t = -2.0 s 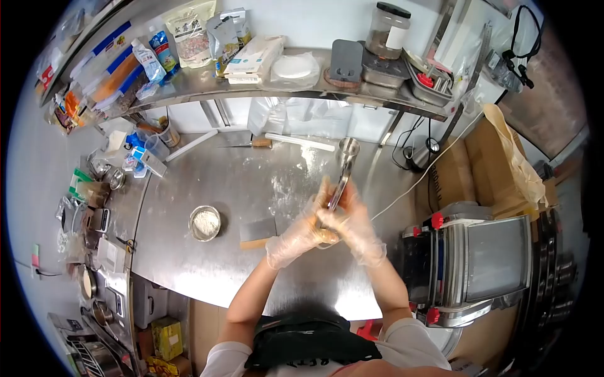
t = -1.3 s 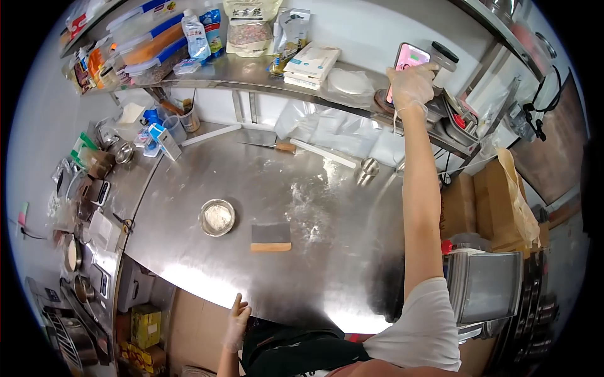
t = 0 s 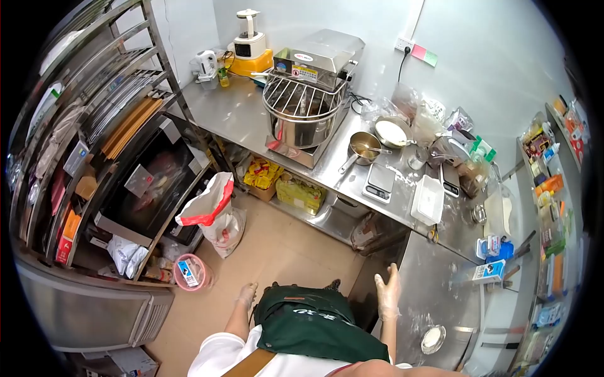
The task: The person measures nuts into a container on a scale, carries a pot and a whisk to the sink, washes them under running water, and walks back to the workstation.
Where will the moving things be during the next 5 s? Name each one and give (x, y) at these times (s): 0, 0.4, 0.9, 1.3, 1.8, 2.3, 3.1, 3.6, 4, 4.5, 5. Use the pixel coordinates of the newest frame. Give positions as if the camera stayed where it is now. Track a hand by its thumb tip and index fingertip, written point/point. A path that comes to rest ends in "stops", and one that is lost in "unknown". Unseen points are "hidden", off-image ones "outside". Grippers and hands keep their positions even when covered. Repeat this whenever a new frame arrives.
white rectangular plastic tray: (428, 200) (428, 200) (428, 200) (428, 200) (428, 200) (428, 202) (410, 201) (407, 182) stops
left hand: (257, 282)/(254, 283) (261, 286)/(262, 293) (310, 223)/(300, 227) (292, 261)/(296, 267) (286, 229)/(285, 235) (345, 169)/(333, 160) (387, 181)/(381, 178) (389, 173)/(382, 171) (369, 180)/(363, 180) (384, 205)/(381, 206) (421, 240)/(421, 240)
right hand: (378, 278)/(395, 266) (375, 229)/(383, 221) (392, 190)/(393, 195) (401, 189)/(399, 195) (401, 191)/(398, 196) (426, 218)/(421, 221) (429, 207)/(427, 207) (423, 209)/(428, 208) (397, 212)/(403, 203) (405, 231)/(412, 222) (520, 268)/(526, 270)

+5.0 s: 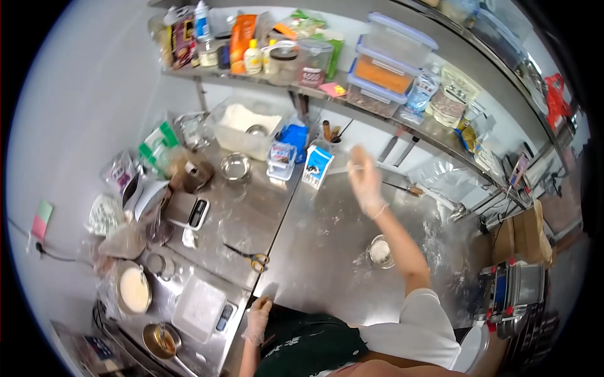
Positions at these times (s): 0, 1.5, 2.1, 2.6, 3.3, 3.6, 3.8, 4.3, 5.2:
empty clear container with blue clips: (398, 42) (386, 76) (267, 203) (269, 189) (269, 189) (269, 189) (269, 189) (322, 157) (379, 95)
clear container of orange powder: (381, 75) (383, 127) (274, 242) (273, 228) (273, 228) (273, 228) (273, 228) (273, 228) (267, 202)
clear container of nuts: (372, 100) (372, 100) (372, 100) (372, 100) (362, 191) (314, 272) stops
clear lid with blue rim: (376, 89) (376, 89) (376, 89) (376, 89) (363, 184) (315, 270) (309, 270) stops
left hand: (269, 302)/(267, 296) (333, 52)/(338, 53) (249, 226)/(248, 222) (280, 119)/(271, 109) (336, 213)/(321, 182) (298, 286)/(292, 271) (266, 248)/(255, 244) (301, 190)/(283, 169) (251, 218)/(238, 215)
right hand: (350, 165)/(357, 152) (440, 100)/(417, 94) (295, 226)/(292, 223) (407, 127)/(405, 126) (380, 223)/(388, 209) (332, 293)/(335, 284) (328, 252)/(338, 241) (348, 195)/(367, 174) (288, 211)/(294, 213)

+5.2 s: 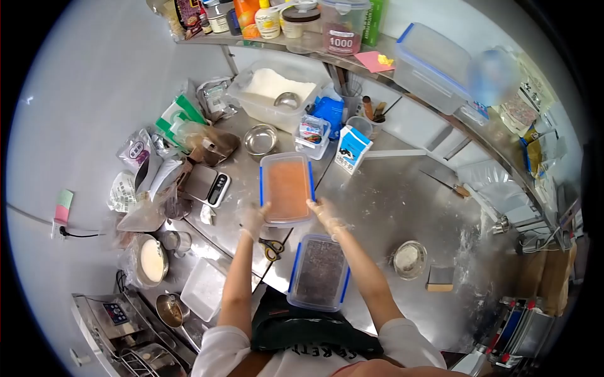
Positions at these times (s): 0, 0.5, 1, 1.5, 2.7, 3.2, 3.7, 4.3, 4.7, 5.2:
clear container of orange powder: (287, 188) (345, 124) (469, 53) (432, 75) stops
clear container of nuts: (320, 273) (320, 273) (320, 273) (321, 273) (316, 275) (313, 272) (289, 273) (284, 278) stops
clear lid with blue rim: (320, 271) (320, 271) (320, 271) (322, 271) (249, 212) stops
portion of chopped nuts: hidden hidden hidden hidden hidden hidden (308, 249) (305, 255) (235, 271) (212, 288)
left hand: (268, 204)/(257, 198) (285, 173)/(277, 138) (427, 37)/(402, 19) (296, 266)/(296, 262) (235, 222)/(228, 214) (288, 283)/(286, 268) (273, 281)/(261, 265) (231, 332)/(224, 322) (223, 349)/(216, 340) (220, 359)/(214, 353)
right hand: (309, 203)/(317, 202) (346, 219)/(391, 177) (493, 75)/(504, 81) (350, 269)/(349, 266) (309, 272)/(321, 245) (304, 271)/(307, 250) (293, 251)/(295, 246) (295, 249)/(292, 251) (215, 267)/(215, 273) (197, 290)/(200, 285)

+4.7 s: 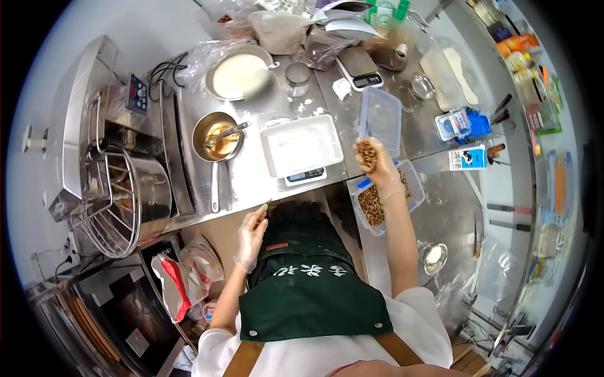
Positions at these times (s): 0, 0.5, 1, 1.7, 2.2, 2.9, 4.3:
portion of chopped nuts: (366, 156) (297, 150) stops
left hand: (265, 222)/(265, 207) (245, 232)/(242, 220) (255, 219)/(255, 209) (272, 220)/(273, 207) (272, 218)/(274, 207) (260, 221)/(263, 210) (253, 226)/(254, 217)
right hand: (372, 138)/(362, 142) (293, 139)/(295, 138) (387, 172)/(400, 165) (376, 192)/(388, 183) (400, 189)/(393, 189) (365, 127)/(354, 130) (335, 120)/(326, 128)

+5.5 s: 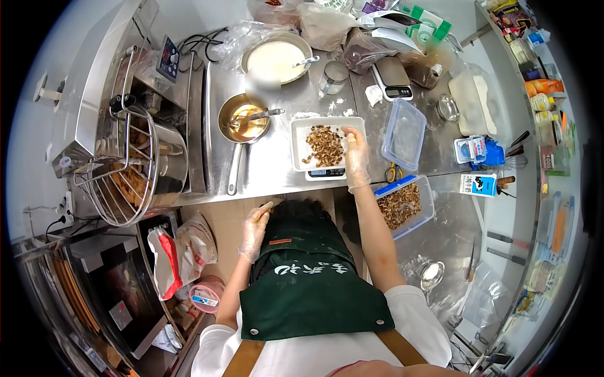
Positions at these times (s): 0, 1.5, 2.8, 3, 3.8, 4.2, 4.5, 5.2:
right hand: (351, 133)/(345, 128) (400, 200)/(398, 199) (374, 135)/(368, 135) (371, 144)/(368, 139) (349, 139)/(345, 131) (372, 138)/(365, 134) (355, 131)/(345, 130) (419, 198)/(422, 189)

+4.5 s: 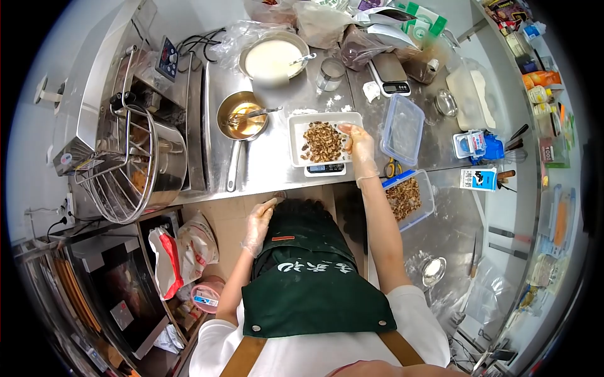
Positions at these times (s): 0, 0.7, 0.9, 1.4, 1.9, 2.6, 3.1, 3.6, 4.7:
clear lid with blue rim: (402, 130) (402, 130) (402, 130) (402, 130) (405, 129) (414, 202) (411, 205) (414, 204) (409, 204)
left hand: (271, 209)/(275, 201) (273, 207)/(276, 198) (283, 203)/(287, 196) (347, 206)/(351, 196) (395, 134)/(387, 127) (389, 201)/(393, 181) (391, 195)/(398, 178) (398, 192)/(403, 178) (399, 192)/(396, 176)
right hand: (352, 126)/(343, 125) (419, 192)/(422, 183) (420, 207)/(424, 197) (433, 203)/(434, 198) (417, 144)/(415, 146) (407, 227)/(416, 222) (406, 224)/(411, 222) (412, 221)/(415, 222) (411, 219)/(408, 223)

